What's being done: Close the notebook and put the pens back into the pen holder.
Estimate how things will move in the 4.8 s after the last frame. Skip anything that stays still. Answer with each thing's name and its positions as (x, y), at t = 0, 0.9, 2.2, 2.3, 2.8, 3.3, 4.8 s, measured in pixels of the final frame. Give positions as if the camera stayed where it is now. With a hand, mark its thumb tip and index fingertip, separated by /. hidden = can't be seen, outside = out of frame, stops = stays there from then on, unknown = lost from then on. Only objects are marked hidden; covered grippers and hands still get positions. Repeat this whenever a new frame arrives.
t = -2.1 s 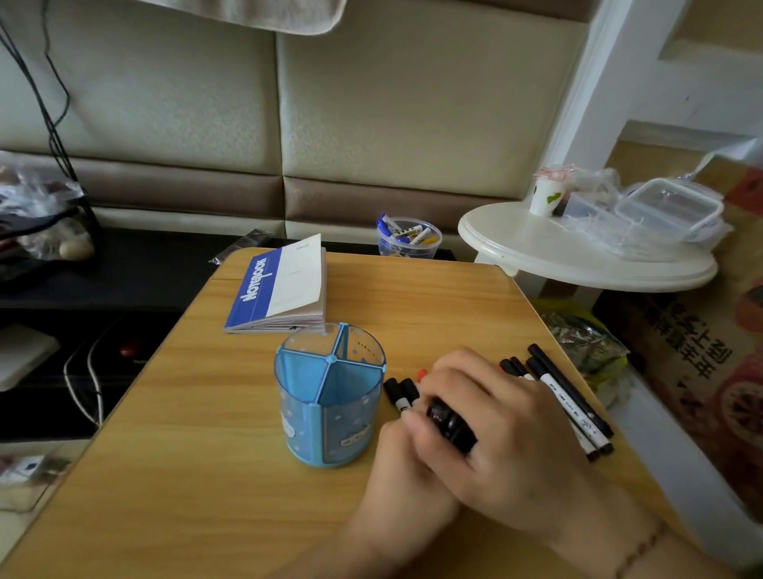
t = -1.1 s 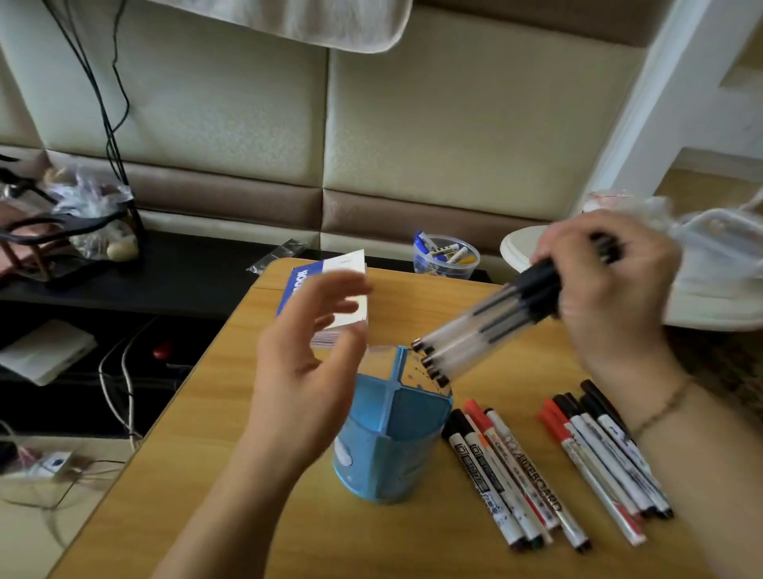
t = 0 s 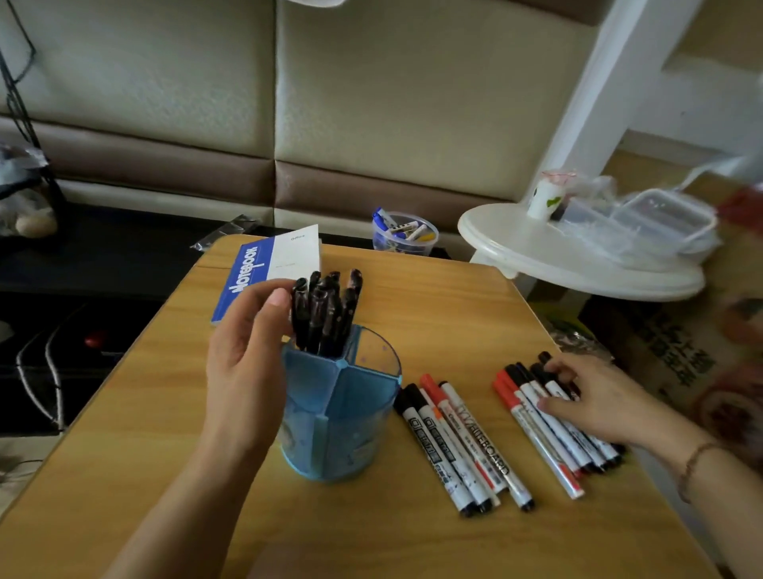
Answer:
bunch of black-capped markers: (570, 420) (547, 421) (407, 283) (407, 284) (413, 283) (395, 279) (335, 308)
left hand: (281, 295)/(312, 290) (249, 296)/(305, 284) (255, 302)/(308, 292) (255, 305)/(308, 292) (259, 304)/(310, 291) (259, 302)/(310, 289) (241, 294)/(300, 289)
right hand: (531, 404)/(540, 371) (504, 423)/(514, 355) (376, 269)/(407, 226) (372, 271)/(407, 232) (376, 277)/(405, 231) (341, 260)/(374, 254) (446, 432)/(458, 364)

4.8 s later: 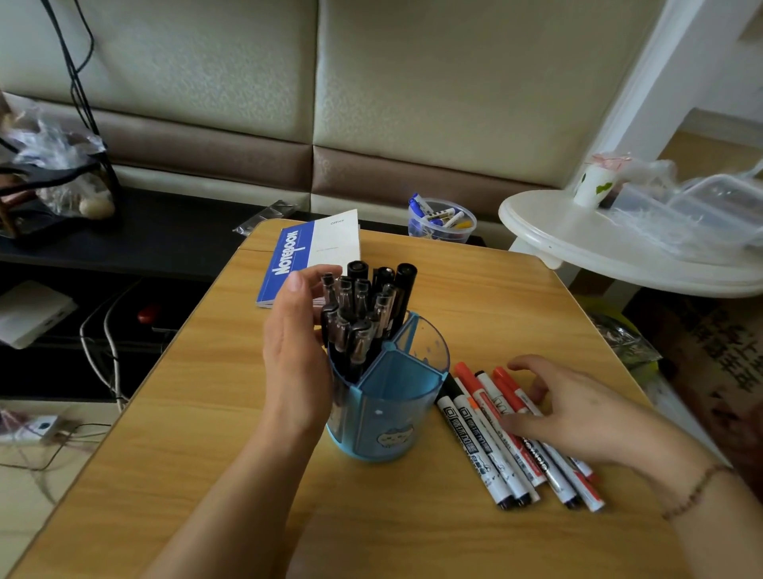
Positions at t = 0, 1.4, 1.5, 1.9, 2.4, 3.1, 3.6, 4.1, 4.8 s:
blue pen holder: (384, 396) (383, 396) (384, 396) (384, 396) (384, 396) (381, 402) (380, 403) (381, 405) (378, 411)
bunch of red-capped markers: (539, 432) (542, 392) (525, 393) (497, 389) (529, 283) (436, 331) stops
three white markers with black caps: (484, 449) (484, 449) (484, 449) (484, 449) (484, 449) (484, 449) (472, 400) (536, 284) (386, 377)
left hand: (298, 272)/(351, 269) (302, 270)/(356, 269) (302, 270)/(356, 269) (299, 271)/(353, 271) (304, 272)/(358, 275) (298, 272)/(349, 271) (293, 273)/(347, 270) (312, 274)/(372, 278) (306, 275)/(364, 286)
right hand: (489, 420)/(501, 352) (502, 410)/(515, 401) (484, 422)/(512, 416) (466, 401)/(488, 415) (553, 207)/(537, 235) (473, 300)/(474, 291) (473, 424)/(470, 358) (498, 244)/(568, 205) (412, 326)/(488, 265)

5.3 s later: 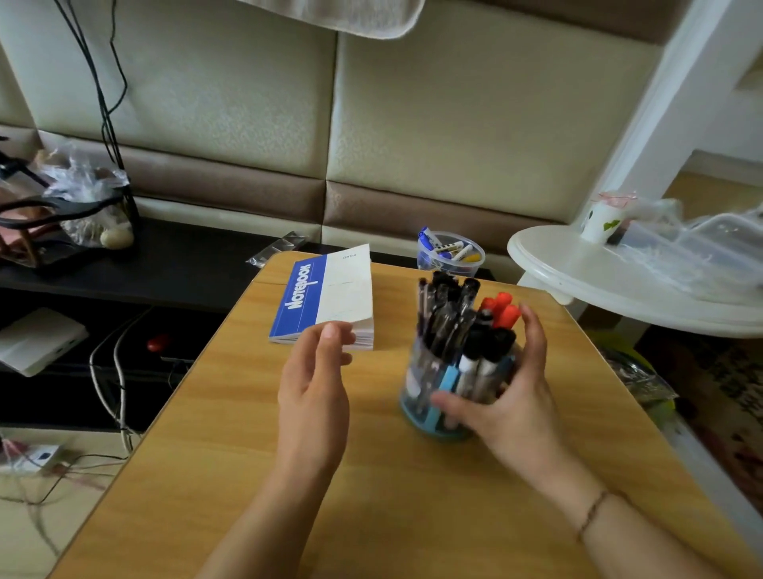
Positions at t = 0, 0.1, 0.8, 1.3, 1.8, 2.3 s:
blue pen holder: (453, 388) (473, 343) (480, 296) (480, 296) (480, 296) (472, 283)
blue and white notebook: (325, 296) (325, 296) (326, 287) (356, 301) (349, 270) (349, 270)
bunch of black gel pens: (441, 320) (468, 284) (476, 242) (476, 242) (476, 242) (466, 232)
bunch of black-capped markers: (463, 296) (489, 268) (498, 231) (498, 231) (498, 231) (482, 218)
bunch of red-capped markers: (500, 314) (520, 283) (523, 254) (523, 254) (523, 254) (508, 237)
three white markers with black caps: (480, 364) (494, 323) (493, 281) (493, 281) (493, 281) (484, 266)
left hand: (333, 328)/(359, 329) (346, 328)/(364, 334) (306, 330)/(303, 315) (324, 332)/(315, 321) (329, 341)/(326, 327) (379, 389)/(366, 376)
right hand: (424, 404)/(516, 295) (448, 349)/(527, 271) (288, 347)/(289, 312) (365, 332)/(374, 304) (432, 342)/(502, 303) (442, 309)/(492, 314)

